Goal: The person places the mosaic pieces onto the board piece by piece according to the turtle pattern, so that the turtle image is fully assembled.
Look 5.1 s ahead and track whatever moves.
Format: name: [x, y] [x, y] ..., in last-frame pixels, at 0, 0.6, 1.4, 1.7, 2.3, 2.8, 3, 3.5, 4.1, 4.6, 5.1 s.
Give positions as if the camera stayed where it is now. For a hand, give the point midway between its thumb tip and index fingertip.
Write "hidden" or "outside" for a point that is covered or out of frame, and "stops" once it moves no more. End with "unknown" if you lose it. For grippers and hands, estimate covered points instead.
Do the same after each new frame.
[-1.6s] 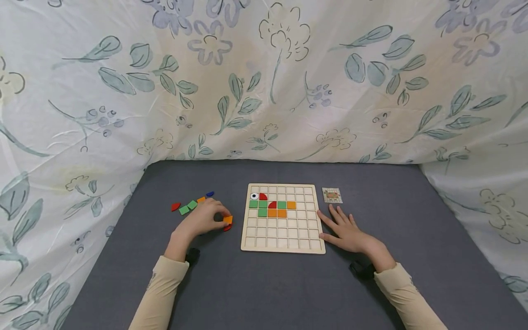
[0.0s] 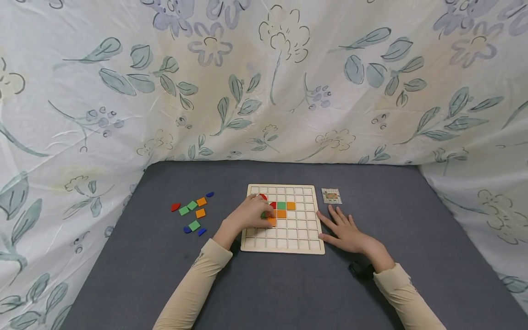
red quarter-circle tile: [227, 227] [227, 227] [227, 227] [227, 227] [227, 224] [230, 222] [230, 222] [234, 220] [254, 221] [257, 226] [259, 223]
left hand: [276, 223] [273, 223] [243, 223] [235, 229] [228, 224] [232, 225] [233, 225] [238, 223] [257, 223] stops

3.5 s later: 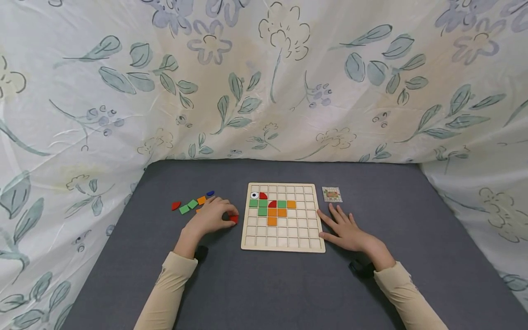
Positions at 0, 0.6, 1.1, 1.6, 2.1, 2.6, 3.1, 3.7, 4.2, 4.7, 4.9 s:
red quarter-circle tile: [234, 219] [254, 220] [258, 224] [259, 222] stops
left hand: [238, 222] [258, 222] [264, 221] [261, 223] [265, 222] [264, 223] [258, 221] [244, 220] [230, 218] [210, 207] [204, 205]

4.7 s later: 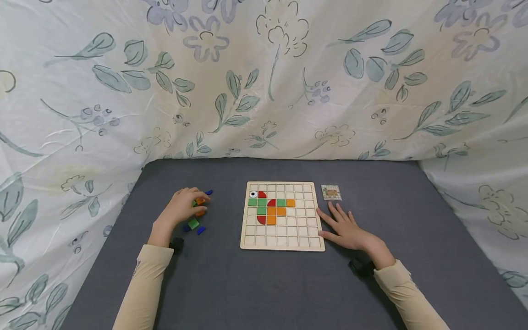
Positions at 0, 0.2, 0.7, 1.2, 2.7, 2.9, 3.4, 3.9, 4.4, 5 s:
green square tile: [194, 203] [194, 203] [191, 203] [192, 203] [246, 204] [253, 206] [272, 208] [286, 209] [292, 211] [291, 211]
left hand: [209, 206] [202, 204] [194, 204] [193, 205] [248, 207] [256, 208] [276, 210] [289, 212] [294, 214] [288, 212]

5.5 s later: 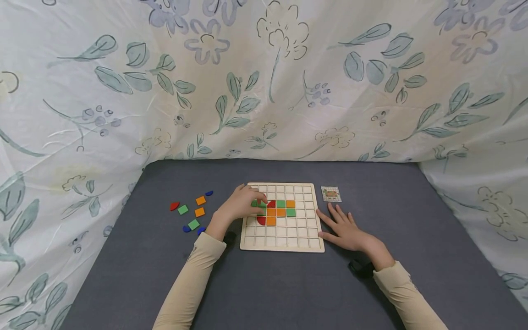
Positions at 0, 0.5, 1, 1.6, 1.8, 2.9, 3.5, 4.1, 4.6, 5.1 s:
red quarter-circle tile: [175, 206] [175, 206] [175, 206] [175, 206] [175, 206] [174, 205] [186, 200] [206, 198] [226, 199] [246, 201]
left hand: [267, 210] [238, 207] [210, 207] [185, 209] [180, 209] [176, 207] [189, 201] [209, 199] [229, 201] [250, 203]

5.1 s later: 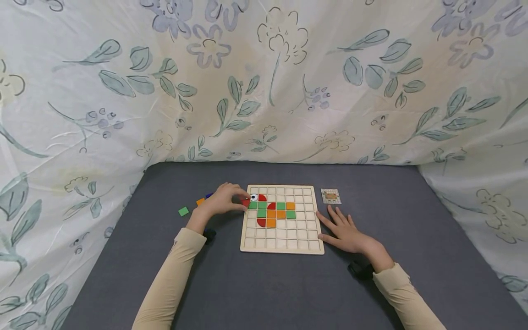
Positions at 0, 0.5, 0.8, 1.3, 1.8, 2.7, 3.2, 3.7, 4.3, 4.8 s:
red quarter-circle tile: [246, 203] [265, 203] [275, 204] [288, 204] [295, 206] [299, 206] stops
left hand: [250, 205] [270, 206] [280, 207] [294, 207] [299, 209] [303, 208] [300, 208] stops

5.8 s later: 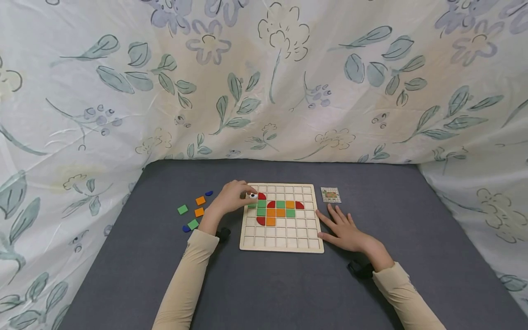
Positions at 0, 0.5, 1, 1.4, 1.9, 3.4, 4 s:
orange square tile: [200, 200] [200, 200] [200, 200] [200, 200] [201, 200] [232, 199] [261, 200]
left hand: [258, 199] [231, 199] [208, 200] [201, 201] [201, 202] [232, 201] [263, 202]

